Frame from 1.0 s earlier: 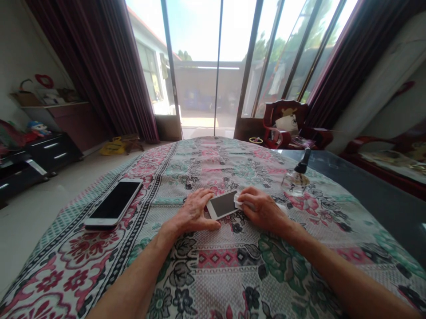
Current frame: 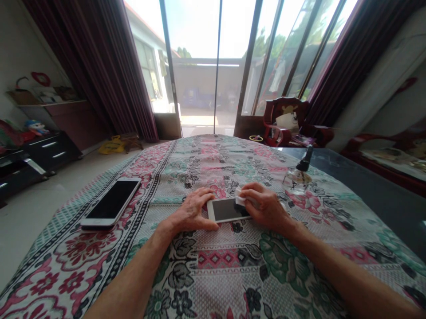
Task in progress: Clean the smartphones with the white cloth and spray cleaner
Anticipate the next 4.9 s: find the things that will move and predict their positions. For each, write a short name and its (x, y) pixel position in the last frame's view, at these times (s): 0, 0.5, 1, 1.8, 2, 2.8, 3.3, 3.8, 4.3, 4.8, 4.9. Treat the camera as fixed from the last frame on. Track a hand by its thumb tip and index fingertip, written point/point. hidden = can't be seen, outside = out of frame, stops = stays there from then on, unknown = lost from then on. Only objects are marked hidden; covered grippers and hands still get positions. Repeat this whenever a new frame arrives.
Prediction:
white cloth: (240, 197) (234, 205) (231, 205) (222, 202) (220, 216) (218, 223) (211, 211) (210, 210) (209, 221) (207, 211) (209, 220)
right hand: (248, 199)/(239, 198) (236, 206)/(230, 208) (235, 206)/(227, 208) (223, 202)/(217, 204) (224, 219)/(215, 220) (220, 222)/(211, 222) (213, 210)/(206, 213) (211, 206)/(206, 210) (210, 221)/(204, 222) (208, 215)/(203, 216) (210, 221)/(203, 221)

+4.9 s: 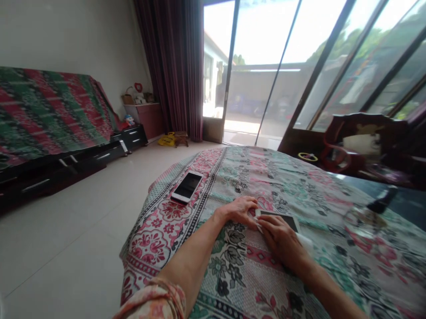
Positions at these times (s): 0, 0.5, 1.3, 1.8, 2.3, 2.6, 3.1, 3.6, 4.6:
white cloth: (260, 225) (268, 230) (288, 224) (274, 228) (284, 223) (273, 224) (287, 217) (264, 222) (268, 215)
right hand: (261, 226)/(253, 224) (276, 243)/(271, 225) (296, 230)/(290, 221) (280, 232)/(275, 234) (289, 228)/(283, 227) (279, 229)/(272, 227) (292, 222)/(285, 219) (269, 224)/(266, 226) (272, 218)/(270, 223)

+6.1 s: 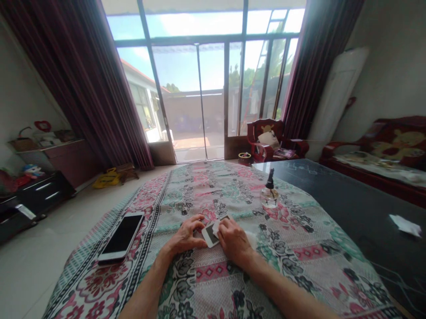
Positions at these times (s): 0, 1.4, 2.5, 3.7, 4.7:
white cloth: (216, 228) (230, 224) (223, 231) (215, 221) (227, 215)
right hand: (220, 231)/(219, 234) (233, 225)/(233, 227) (227, 234)/(225, 235) (217, 223)/(217, 228) (228, 215)/(227, 219)

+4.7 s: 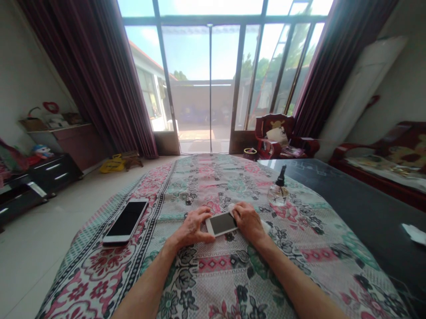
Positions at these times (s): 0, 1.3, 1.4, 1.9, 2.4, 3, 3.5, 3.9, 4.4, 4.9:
white cloth: (232, 210) (237, 220) (238, 223) (236, 224) (209, 232) (215, 228) (206, 217) stops
left hand: (212, 241)/(214, 219) (208, 237)/(212, 216) (208, 237)/(213, 216) (205, 234)/(209, 217) (204, 234)/(209, 217) (202, 221)/(209, 220) (200, 217)/(209, 218) (199, 217)/(207, 219) (208, 235)/(207, 216) (208, 234)/(208, 218)
right hand: (233, 210)/(232, 214) (239, 222)/(235, 225) (241, 226)/(236, 228) (238, 229)/(234, 231) (212, 236)/(209, 238) (218, 234)/(215, 237) (208, 219)/(206, 223) (208, 220)/(206, 224) (209, 214)/(211, 217) (210, 215)/(211, 216)

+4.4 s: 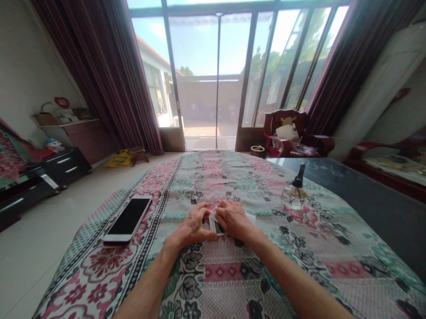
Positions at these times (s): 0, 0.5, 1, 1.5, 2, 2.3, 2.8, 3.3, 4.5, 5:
white cloth: (213, 215) (214, 216) (243, 215) (244, 212) (237, 205) (240, 208) (232, 203) (231, 204) (245, 234) (239, 220)
left hand: (215, 237)/(214, 216) (215, 236)/(216, 218) (215, 235)/(214, 217) (217, 237)/(215, 219) (222, 233)/(212, 219) (224, 232)/(211, 220) (231, 241)/(215, 220) (222, 244)/(219, 201) (226, 245)/(219, 203) (209, 240)/(204, 213)
right hand: (216, 215)/(218, 218) (217, 215)/(218, 216) (244, 215)/(244, 219) (246, 213)/(246, 218) (240, 205)/(241, 211) (242, 208)/(242, 213) (233, 204)/(233, 208) (233, 204)/(233, 209) (247, 237)/(244, 238) (242, 225)/(239, 227)

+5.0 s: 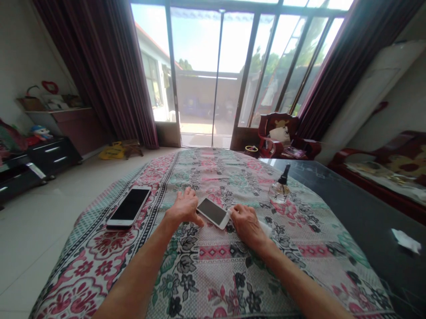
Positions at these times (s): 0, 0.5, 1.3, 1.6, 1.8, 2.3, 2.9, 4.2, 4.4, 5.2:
small white smartphone: (213, 212) (214, 214) (214, 208) (213, 207) (213, 206) (215, 208) (215, 207) (212, 203) (212, 203) (215, 199)
white cloth: (231, 211) (228, 210) (231, 215) (243, 216) (242, 215) (231, 197) (234, 202) (215, 207) (221, 206) (230, 203)
left hand: (204, 228)/(200, 205) (206, 223)/(208, 205) (212, 218)/(202, 206) (213, 217)/(202, 206) (210, 219)/(203, 204) (203, 217)/(204, 204) (203, 215)/(206, 202) (205, 213)/(204, 201) (206, 212)/(205, 199) (212, 214)/(202, 201)
right hand: (233, 216)/(230, 217) (229, 211)/(229, 214) (233, 217)/(232, 223) (237, 202)/(233, 210) (235, 199)/(231, 205) (232, 194)/(231, 194) (235, 200)/(235, 206) (217, 212)/(213, 212) (223, 210)/(219, 211) (232, 204)/(229, 204)

